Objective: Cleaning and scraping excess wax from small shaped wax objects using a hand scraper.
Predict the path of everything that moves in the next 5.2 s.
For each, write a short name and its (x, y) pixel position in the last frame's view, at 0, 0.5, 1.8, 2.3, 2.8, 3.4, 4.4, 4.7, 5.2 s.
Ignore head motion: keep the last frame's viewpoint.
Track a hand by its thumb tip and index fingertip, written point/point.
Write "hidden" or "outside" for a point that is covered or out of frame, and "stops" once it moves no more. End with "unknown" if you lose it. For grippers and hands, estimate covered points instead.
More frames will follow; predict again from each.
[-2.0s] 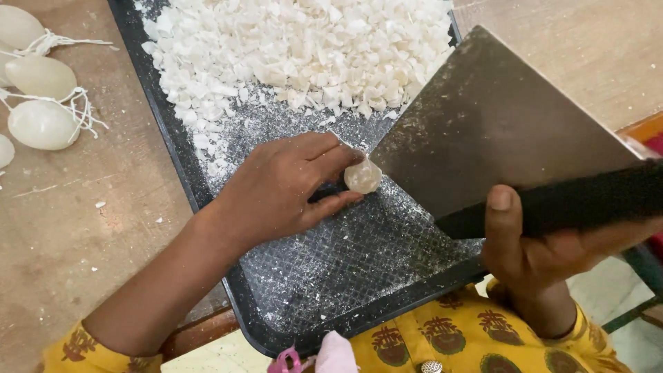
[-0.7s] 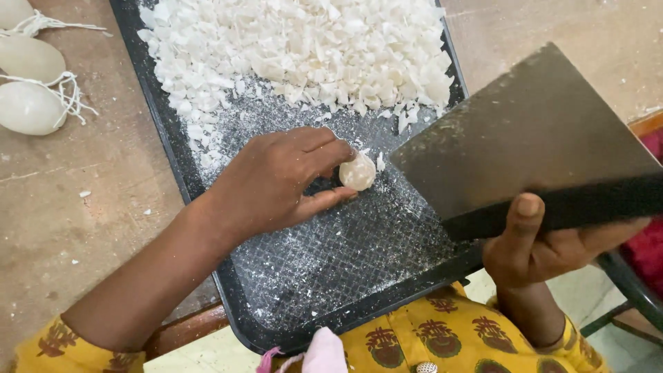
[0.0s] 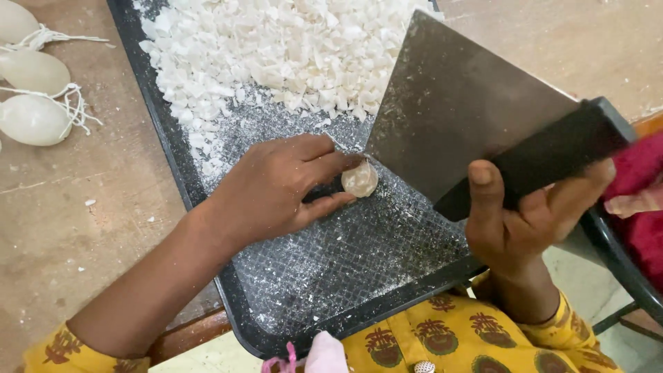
metal scraper with black handle: (482, 119) (513, 124) (361, 108) (359, 101) (349, 104) (339, 110) (321, 107) (309, 104) (436, 117)
small translucent wax piece: (359, 179) (357, 177) (354, 175) (353, 174) (350, 176) (347, 178) (349, 172) (351, 176) (348, 171)
left hand: (352, 201)/(355, 163) (355, 203)/(348, 164) (347, 200)/(342, 167) (346, 199)/(339, 164) (347, 202)/(341, 164) (342, 203)/(338, 167) (344, 198)/(338, 160) (344, 199)/(342, 161) (338, 195)/(339, 158)
right hand: (489, 171)/(549, 144) (524, 154)/(574, 94) (382, 123)/(363, 6) (376, 111)/outside (362, 114)/(335, 20) (351, 120)/(328, 33) (343, 130)/(318, 44) (340, 135)/(305, 51) (443, 145)/(462, 64)

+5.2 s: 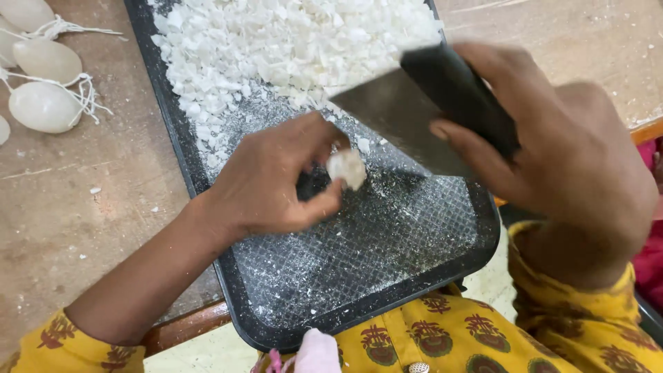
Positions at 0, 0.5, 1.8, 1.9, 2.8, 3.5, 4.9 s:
metal scraper with black handle: (425, 112) (407, 229) (455, 179) (452, 181) (450, 165) (393, 103) (471, 189)
small translucent wax piece: (346, 168) (312, 132) (353, 172) (356, 173) (376, 177) (373, 178) (396, 166)
left hand: (337, 191)/(338, 156) (299, 115)/(304, 120) (347, 189)/(358, 161) (344, 184)/(360, 159) (371, 200)/(368, 168) (369, 201)/(366, 167) (387, 186)/(394, 160)
right hand: (433, 139)/(445, 61) (416, 252)/(385, 247) (462, 181)/(488, 83) (460, 179)/(487, 81) (453, 157)/(461, 66) (405, 123)/(401, 27) (469, 172)/(459, 99)

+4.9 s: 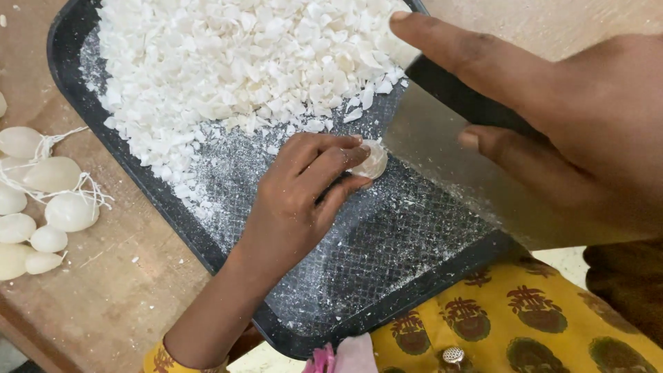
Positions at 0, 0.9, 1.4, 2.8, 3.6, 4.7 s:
metal scraper with black handle: (482, 161) (511, 147) (526, 140) (494, 157) (418, 140) (427, 144)
small translucent wax piece: (369, 160) (367, 162) (369, 160) (354, 170) (360, 169) (343, 180)
left hand: (368, 186)/(361, 156) (353, 184)/(361, 157) (350, 180)/(366, 150) (358, 191)/(355, 157) (361, 191)/(356, 151) (349, 204)/(342, 165)
right hand: (479, 132)/(423, 34) (479, 116)/(431, 13) (488, 117)/(441, 15) (437, 112)/(382, 52) (393, 98)/(350, 13) (400, 70)/(395, 18)

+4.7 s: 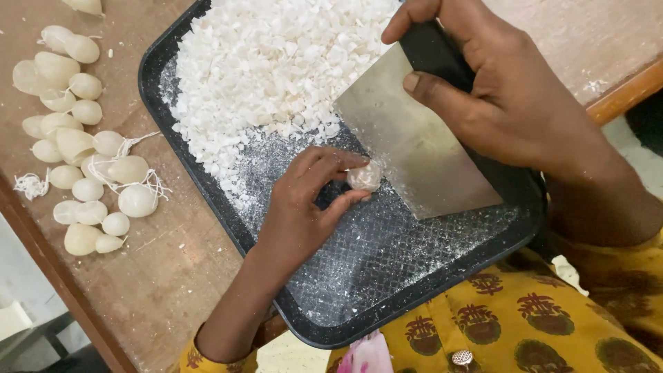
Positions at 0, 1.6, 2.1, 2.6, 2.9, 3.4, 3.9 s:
metal scraper with black handle: (430, 135) hidden (390, 68) (368, 69) (367, 74) (360, 53) (367, 64)
small translucent wax piece: (365, 175) (368, 170) (372, 180) (364, 185) (362, 182) (349, 179) (340, 176)
left hand: (370, 197)/(364, 161) (375, 193)/(357, 164) (383, 204)/(362, 173) (380, 209)/(361, 168) (369, 206)/(363, 172) (359, 199)/(353, 164) (354, 189)/(333, 156)

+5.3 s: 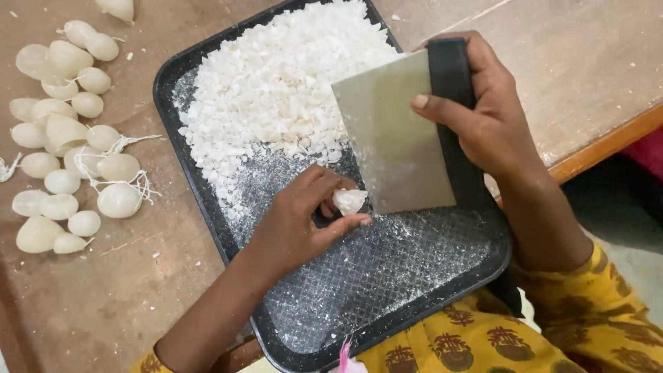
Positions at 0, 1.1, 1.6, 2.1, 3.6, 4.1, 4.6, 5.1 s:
metal scraper with black handle: (412, 130) (390, 187) (387, 183) (391, 179) (377, 196) (408, 172) (381, 187) (380, 185)
small translucent wax piece: (349, 201) (340, 192) (344, 201) (343, 190) (341, 196) (339, 193) stops
left hand: (366, 228)/(352, 187) (349, 207)/(340, 183) (346, 214)/(343, 186) (352, 206)/(343, 179) (352, 215)/(333, 193) (349, 211)/(331, 189) stops
right hand: (417, 101)/(430, 61) (374, 140)/(339, 92) (362, 137)/(325, 95) (362, 135)/(338, 88) (360, 143)/(330, 91) (376, 126)/(354, 63) (364, 133)/(340, 75) (366, 139)/(341, 88)

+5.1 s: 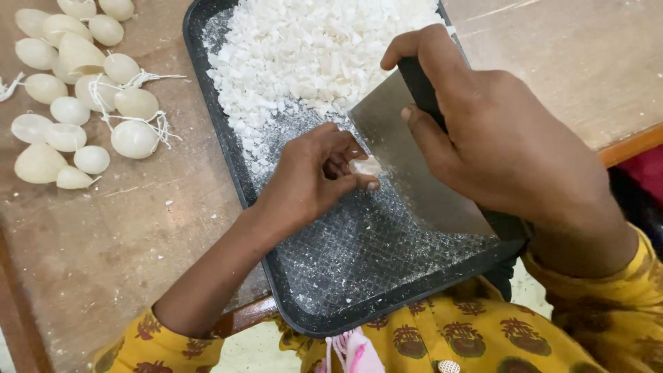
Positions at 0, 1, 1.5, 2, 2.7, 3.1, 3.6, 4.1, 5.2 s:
metal scraper with black handle: (427, 157) (432, 170) (420, 175) (409, 200) (438, 195) (428, 175) (411, 169) (410, 169) (384, 151)
small translucent wax piece: (365, 167) (367, 159) (358, 160) (343, 185) (351, 166) (355, 164) (351, 160) (353, 169) (350, 170)
left hand: (372, 186)/(357, 163) (372, 177)/(366, 152) (364, 174)/(351, 151) (345, 201)/(345, 172) (353, 185)/(350, 153) (364, 181)/(347, 155) (361, 176)/(346, 148) (362, 184)/(347, 161) (360, 185)/(348, 163)
right hand: (420, 111)/(410, 55) (418, 124)/(412, 66) (415, 128)/(419, 79) (410, 193)/(412, 79) (453, 206)/(447, 130) (461, 172)/(458, 70) (432, 157)/(437, 46) (428, 154)/(436, 48) (400, 135)/(376, 35)

